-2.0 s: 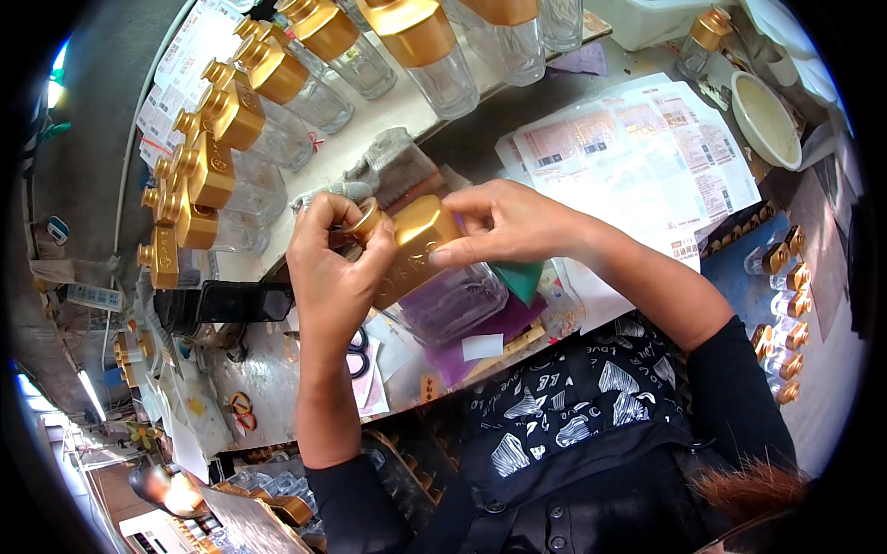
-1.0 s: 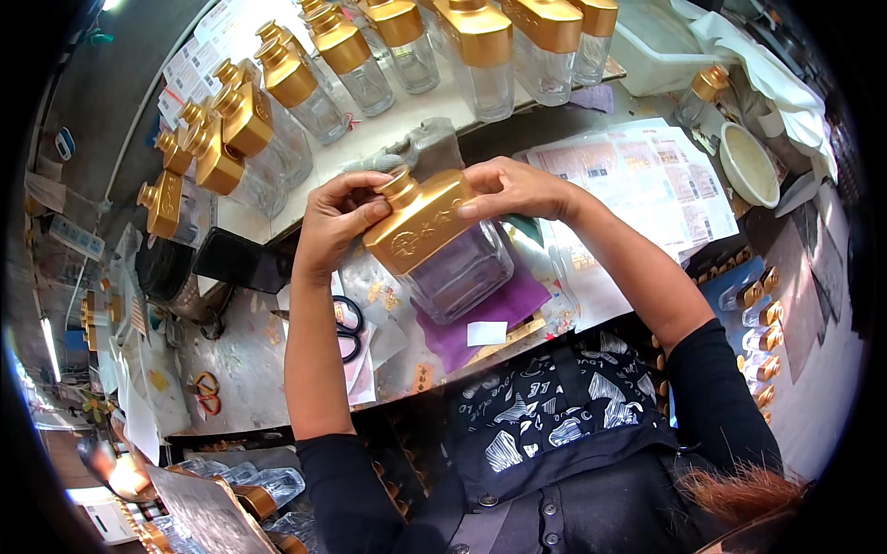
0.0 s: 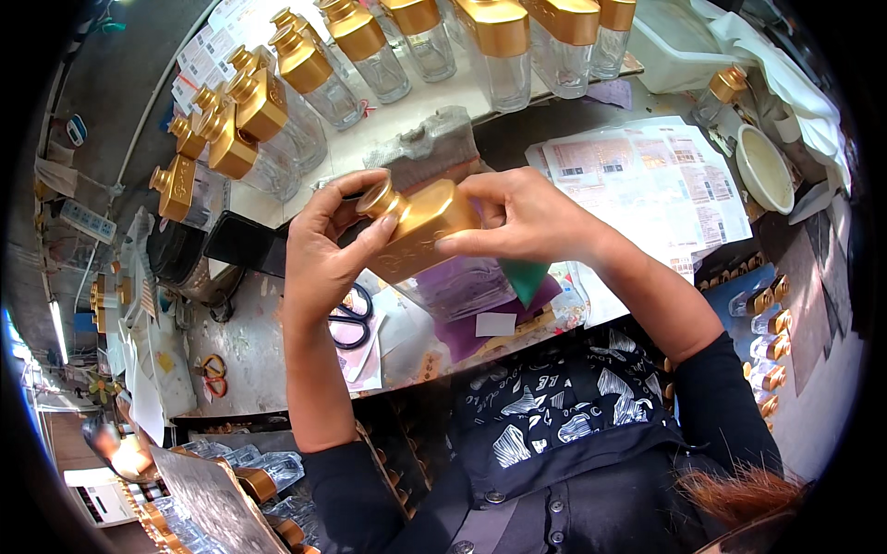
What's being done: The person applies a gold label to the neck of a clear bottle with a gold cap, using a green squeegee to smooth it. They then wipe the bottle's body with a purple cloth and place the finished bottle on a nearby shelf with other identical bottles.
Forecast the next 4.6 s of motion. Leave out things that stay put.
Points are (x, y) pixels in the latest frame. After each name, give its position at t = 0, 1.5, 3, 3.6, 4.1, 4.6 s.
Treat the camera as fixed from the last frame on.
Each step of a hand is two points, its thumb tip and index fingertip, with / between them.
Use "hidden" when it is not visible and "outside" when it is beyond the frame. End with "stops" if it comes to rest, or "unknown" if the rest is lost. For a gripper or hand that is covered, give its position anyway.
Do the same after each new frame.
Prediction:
clear bottle with gold top: (438, 252) (445, 233) stops
green squeegee: (525, 278) (525, 244) (538, 235) (572, 66) (546, 12) outside
left hand: (391, 222)/(379, 177) (396, 178)/(391, 163) (385, 197)/(388, 169) (388, 229)/(379, 205) (392, 233)/(383, 207) (391, 236)/(380, 210)
right hand: (448, 253)/(478, 226) (454, 210)/(483, 214) (476, 213)/(477, 210) outside outside outside

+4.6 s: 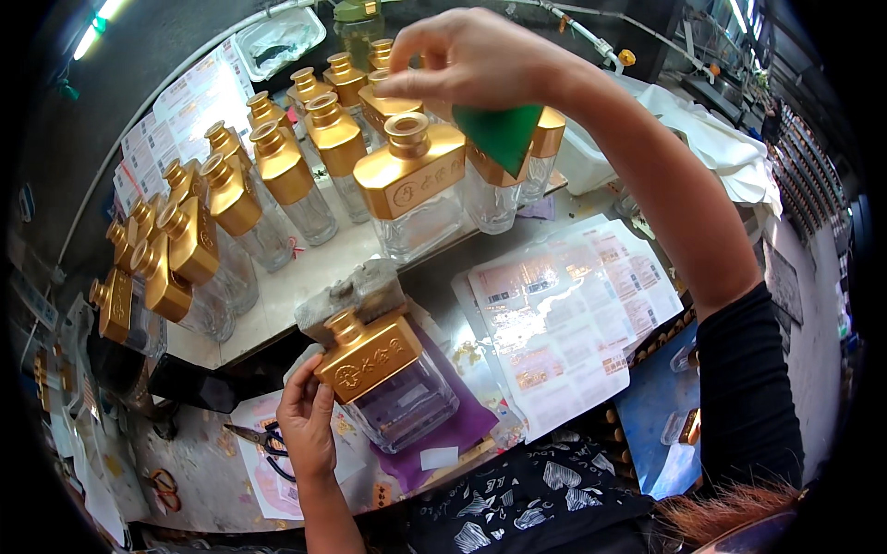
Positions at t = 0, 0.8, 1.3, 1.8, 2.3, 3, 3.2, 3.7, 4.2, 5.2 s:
clear bottle with gold top: (387, 379) (380, 388) (376, 390) (374, 387) (383, 383) (385, 380) (387, 379) (385, 384) (386, 384) (286, 419)
green squeegee: (499, 134) (480, 154) (513, 238) (493, 391) (490, 393) (487, 394) (487, 399) (487, 401) (487, 399) (496, 429)
left hand: (329, 385)/(316, 356) (324, 389)/(309, 360) (316, 388)/(304, 357) (326, 393)/(327, 362) (336, 390)/(332, 358) (334, 386)/(309, 349) (329, 353)/(302, 313) (353, 344)/(346, 311) (339, 365)/(333, 305) (237, 460)/(210, 424)
right hand: (386, 105)/(417, 83) (387, 142)/(412, 123) (424, 151)/(443, 159) (423, 366)/(413, 351) (426, 365)/(415, 349) (425, 367)/(415, 349) (427, 370)/(417, 350) (426, 372)/(414, 350) (431, 373)/(414, 351) (443, 411)/(409, 373)

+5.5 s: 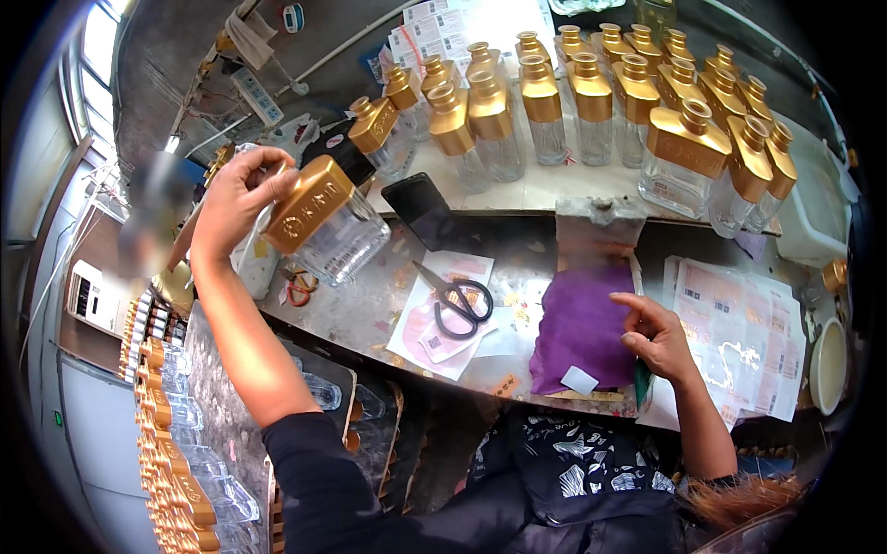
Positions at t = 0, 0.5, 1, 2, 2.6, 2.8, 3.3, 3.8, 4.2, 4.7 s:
clear bottle with gold top: (327, 222) (319, 189) (323, 246) (340, 258) stops
clear bottle with gold top: hidden hidden hidden (206, 511) (449, 408) (584, 321) (570, 277) (571, 273) (587, 280) (592, 282)
green squeegee: (642, 381) (658, 378) (655, 374) (657, 398) (623, 418) (637, 386) (651, 389) (734, 445) (741, 448) (663, 339)
small barcode label: hidden hidden hidden hidden hidden hidden (776, 393) (768, 405) (782, 400) (738, 376)
left hand: (294, 177)/(291, 169) (297, 160)/(291, 159) (311, 223)/(301, 229) (160, 486)/(157, 495) (379, 408)/(358, 390) (559, 258)/(553, 230) (552, 270)/(547, 254) (557, 269)/(547, 248) (553, 267)/(555, 251) (530, 260)/(546, 245)
right hand: (622, 342)/(617, 302) (648, 339)/(641, 302) (646, 332)/(641, 299) (652, 333)/(633, 359) (564, 406)/(555, 338) (585, 356)/(579, 308) (656, 330)/(663, 305) (764, 414)/(755, 420) (769, 410)/(773, 406) (608, 315)/(558, 274)

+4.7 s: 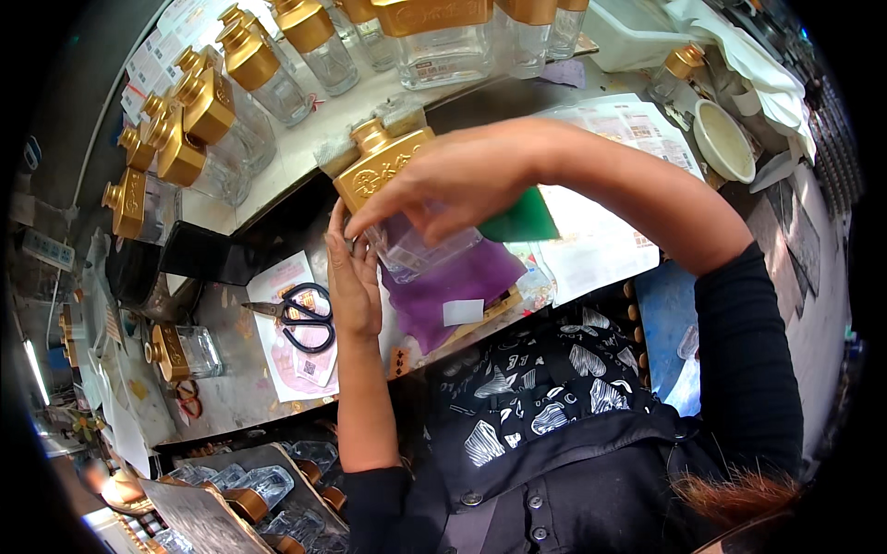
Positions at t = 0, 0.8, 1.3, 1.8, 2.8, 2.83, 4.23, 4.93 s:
green squeegee: (521, 219) (482, 192) (518, 266) (501, 252) (520, 270) (516, 271) (536, 236) (511, 280)
small barcode label: (634, 202) (406, 240) (391, 237) (403, 247) (419, 251) stops
left hand: (326, 231)/(340, 203) (328, 237)/(345, 202) (409, 232)/(352, 191) (385, 213)/(337, 188) (400, 235)/(360, 202) (398, 231)/(361, 200) (398, 253)/(358, 219) (403, 257)/(360, 218)
right hand: (440, 234)/(354, 229) (415, 217)/(346, 233) (441, 222)/(462, 172) (426, 189)/(440, 188) (444, 216)/(439, 193) (444, 213)/(439, 192) (504, 159)/(481, 186) (443, 231)/(469, 206)

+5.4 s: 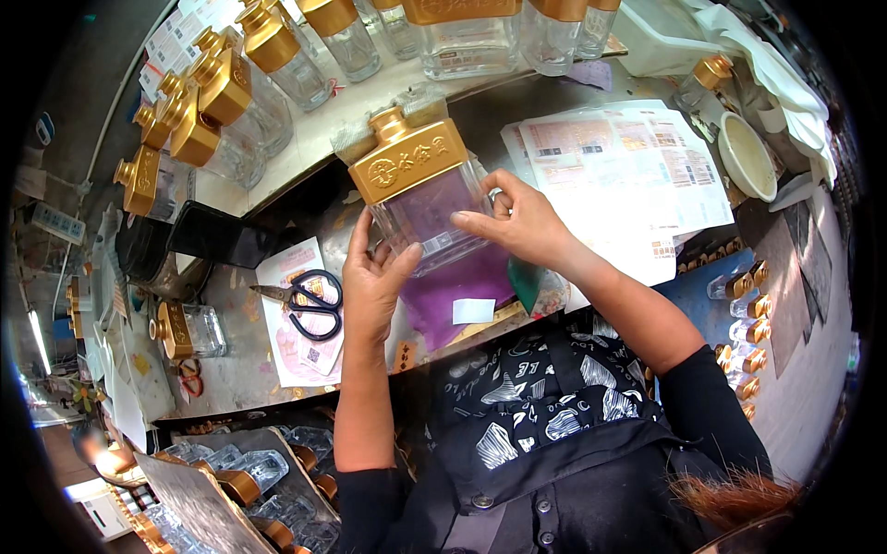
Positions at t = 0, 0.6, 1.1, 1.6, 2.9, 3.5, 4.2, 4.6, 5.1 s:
clear bottle with gold top: (423, 195) (424, 194) (423, 198) (427, 197) (427, 199) (415, 206) (406, 205) (402, 207) (410, 206)
green squeegee: (524, 281) (544, 226) (454, 226) (491, 193) (498, 130) (475, 211) (674, 253) (677, 292) (675, 290)
small barcode label: (435, 242) (434, 243) (427, 249) (437, 244) (435, 249) (436, 237) (437, 222) (435, 225) (443, 224)
left hand: (417, 249)/(374, 208) (416, 248)/(375, 209) (418, 247)/(374, 209) (419, 247)/(377, 207) (444, 263)/(409, 229) (448, 251)/(364, 195) (430, 258)/(347, 208) (420, 261)/(347, 209) (431, 264)/(347, 211)
right hand: (460, 225)/(486, 200) (533, 155)/(515, 192) (460, 232)/(468, 197) (486, 212)/(495, 186) (415, 72)/(443, 89) (430, 141)/(432, 126) (681, 207)/(670, 192) (675, 243)/(669, 264) (676, 252)/(672, 255)

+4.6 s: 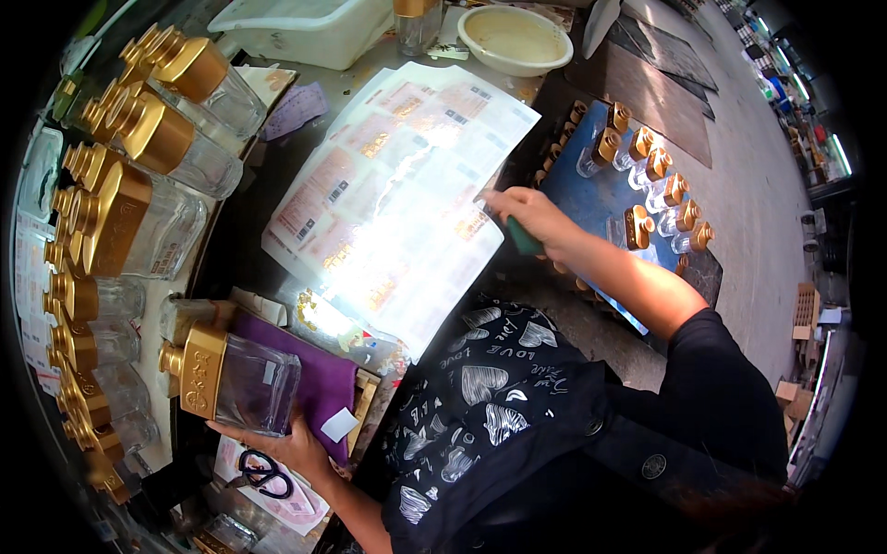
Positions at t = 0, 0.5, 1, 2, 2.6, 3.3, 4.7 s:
green squeegee: (524, 237) (520, 237) (347, 421) (327, 361) (347, 360) (347, 375) (352, 370)
small barcode label: (270, 373) (271, 372) hidden hidden (278, 394) stops
translucent printed label: (471, 222) (475, 220) (238, 413) (253, 374) (257, 374) stops
left hand: (285, 406)/(208, 420) (290, 405)/(211, 420) (222, 422)/(216, 387) (231, 398)/(214, 377) (265, 411)/(220, 390) (275, 408)/(218, 388) (267, 412)/(231, 395)
right hand: (484, 198)/(497, 217) (493, 204)/(493, 207) (259, 410)/(259, 406) (255, 369)/(262, 310) (275, 376)/(284, 330) (281, 391)/(285, 327) (280, 368)/(288, 339)

